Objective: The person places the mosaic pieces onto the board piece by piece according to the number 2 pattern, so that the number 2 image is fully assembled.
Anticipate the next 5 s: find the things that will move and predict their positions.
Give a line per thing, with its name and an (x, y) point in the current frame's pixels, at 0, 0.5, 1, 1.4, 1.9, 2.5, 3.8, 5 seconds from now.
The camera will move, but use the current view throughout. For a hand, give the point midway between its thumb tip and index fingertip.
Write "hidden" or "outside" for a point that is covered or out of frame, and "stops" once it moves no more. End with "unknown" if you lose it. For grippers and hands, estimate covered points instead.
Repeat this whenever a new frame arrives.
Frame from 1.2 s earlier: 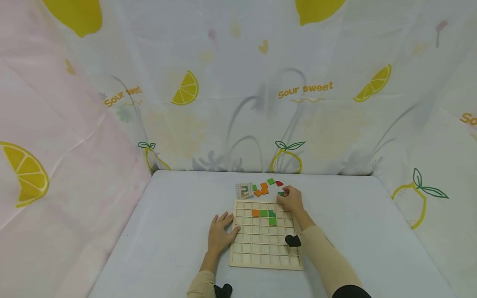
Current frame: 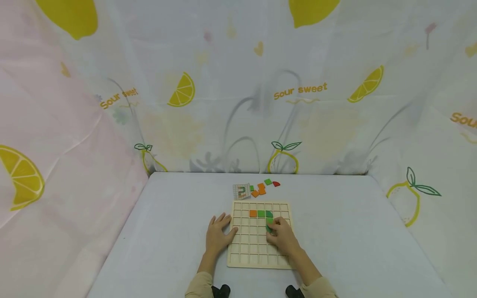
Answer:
light green square tile: (268, 181) (268, 181) (268, 181) (268, 181) (268, 181) (268, 181) hidden (274, 193)
right hand: (264, 230) (265, 232) (265, 232) (263, 232) (263, 232) (263, 228) (264, 186) (269, 194)

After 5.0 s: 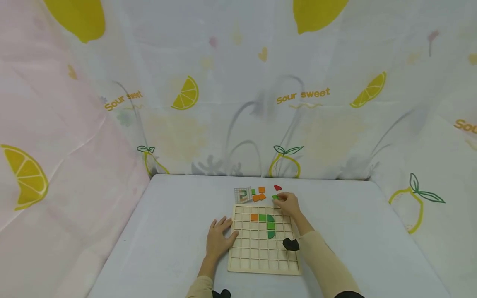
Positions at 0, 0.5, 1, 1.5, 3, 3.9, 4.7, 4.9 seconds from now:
light green square tile: (276, 197) (280, 202) (265, 230) (263, 236) stops
right hand: (270, 198) (275, 206) (261, 233) (259, 238) (259, 238) (266, 235) (264, 239) (259, 239)

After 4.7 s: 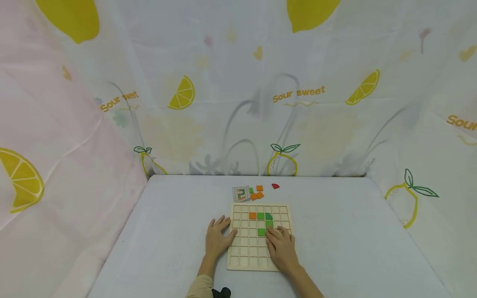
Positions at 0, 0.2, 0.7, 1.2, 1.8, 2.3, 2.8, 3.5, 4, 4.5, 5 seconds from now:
right hand: (262, 237) (258, 237) (253, 235) (253, 231) (259, 207) (255, 198) (253, 196) (260, 194) unknown

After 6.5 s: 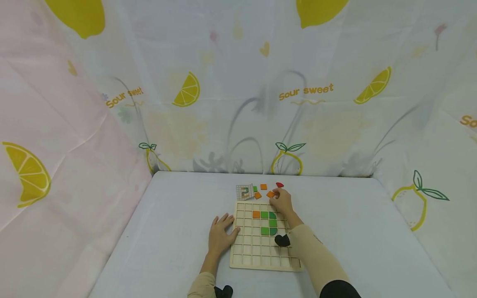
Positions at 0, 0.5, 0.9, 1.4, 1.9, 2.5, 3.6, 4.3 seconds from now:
red quarter-circle tile: (279, 185) (282, 187) (284, 189) (286, 191) (290, 191) (287, 192) stops
right hand: (269, 196) (271, 189) (274, 190) (284, 193) (288, 190) (279, 191) (280, 194) (281, 196)

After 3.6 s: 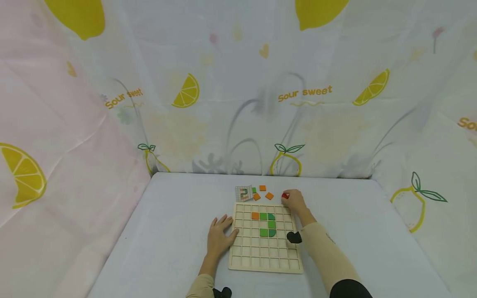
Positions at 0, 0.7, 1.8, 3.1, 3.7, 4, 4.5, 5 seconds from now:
red quarter-circle tile: (285, 195) (286, 196) (263, 224) (255, 232) stops
right hand: (279, 196) (280, 198) (257, 223) (248, 236) (250, 236) (250, 235) (252, 233) (264, 209)

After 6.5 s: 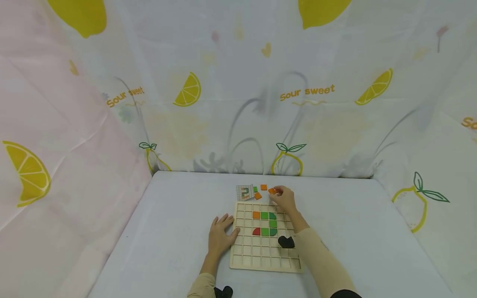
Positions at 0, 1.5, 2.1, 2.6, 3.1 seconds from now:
orange square tile: (272, 191) (252, 232) (254, 235) (255, 238) (255, 240)
right hand: (268, 193) (247, 234) (249, 238) (250, 242) (250, 243)

